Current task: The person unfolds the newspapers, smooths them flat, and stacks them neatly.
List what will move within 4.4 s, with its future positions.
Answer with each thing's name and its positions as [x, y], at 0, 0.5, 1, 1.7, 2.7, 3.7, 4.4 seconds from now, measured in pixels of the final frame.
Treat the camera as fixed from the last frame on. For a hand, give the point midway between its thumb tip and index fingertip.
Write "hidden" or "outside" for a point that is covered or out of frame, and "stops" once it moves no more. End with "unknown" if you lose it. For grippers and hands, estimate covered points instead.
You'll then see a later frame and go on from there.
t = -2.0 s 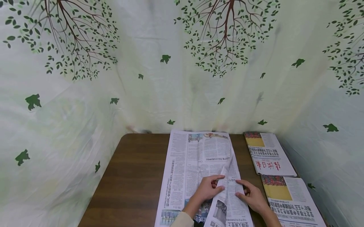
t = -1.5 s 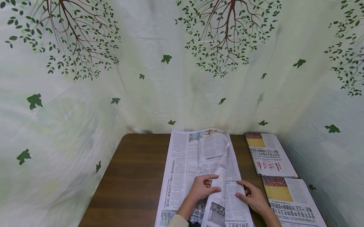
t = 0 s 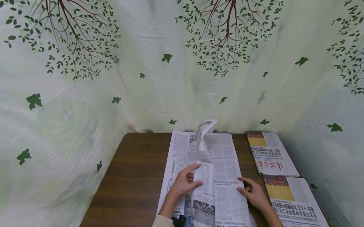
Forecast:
large black-and-white newspaper: [204, 182] [205, 180] [206, 180] [205, 179] [202, 180] [197, 180] [195, 179]
left hand: [195, 173] [189, 171] [182, 171] [174, 173] [165, 177] [155, 181] [147, 180]
right hand: [233, 183] [233, 183] [233, 183] [233, 184] [234, 183] [237, 183] [242, 183]

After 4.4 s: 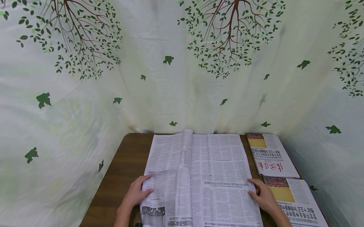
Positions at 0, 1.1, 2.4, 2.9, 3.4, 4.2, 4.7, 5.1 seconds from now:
large black-and-white newspaper: [196, 180] [192, 181] [186, 181] [183, 180] stops
left hand: [147, 182] [137, 184] [119, 190] [113, 192] [110, 194] [106, 192] stops

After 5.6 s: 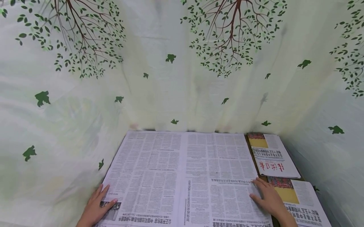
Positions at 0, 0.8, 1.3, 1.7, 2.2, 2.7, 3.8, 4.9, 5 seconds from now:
newspaper with red masthead and yellow photo: [273, 155] [273, 155] [273, 155] [273, 155] [272, 155] [269, 155] [241, 156] [229, 161] [229, 161]
left hand: [108, 192] [135, 180] [148, 182] unknown
right hand: [246, 187] [255, 175] [254, 171] [255, 173] [256, 173] [255, 166] [226, 170] [211, 176] [214, 175]

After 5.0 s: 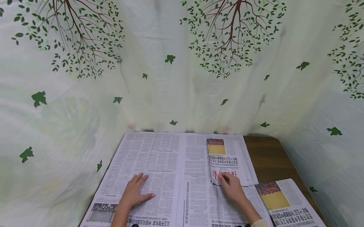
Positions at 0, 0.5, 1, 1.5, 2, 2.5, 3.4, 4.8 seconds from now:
newspaper with red masthead and yellow photo: [229, 162] [229, 162] [228, 162] [228, 162] [218, 163] [211, 164] [201, 166] [199, 166]
left hand: [146, 184] [146, 184] [159, 179] [184, 185] [183, 185] [184, 183] [190, 181] [210, 184]
right hand: [213, 176] [237, 173] [242, 174] [244, 174] [234, 176] [225, 180] [214, 180] [213, 184]

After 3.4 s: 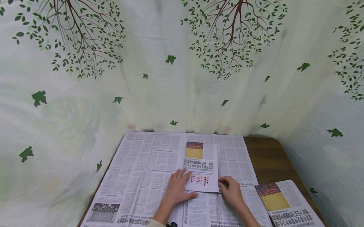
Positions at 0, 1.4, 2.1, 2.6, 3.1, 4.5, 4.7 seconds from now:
left hand: [190, 182] [210, 184] [204, 181] [201, 178] [199, 178] [187, 177] [181, 178]
right hand: [214, 181] [213, 185] [212, 183] [213, 180] [212, 182] [220, 182] [222, 183]

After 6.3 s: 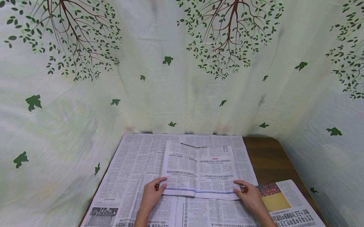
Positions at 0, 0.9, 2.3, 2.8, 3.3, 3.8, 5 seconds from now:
newspaper with red masthead and yellow photo: [199, 170] [200, 172] [201, 173] [202, 174] stops
right hand: [228, 185] [230, 186] [232, 186] [232, 187] [235, 186] [238, 182] [233, 184]

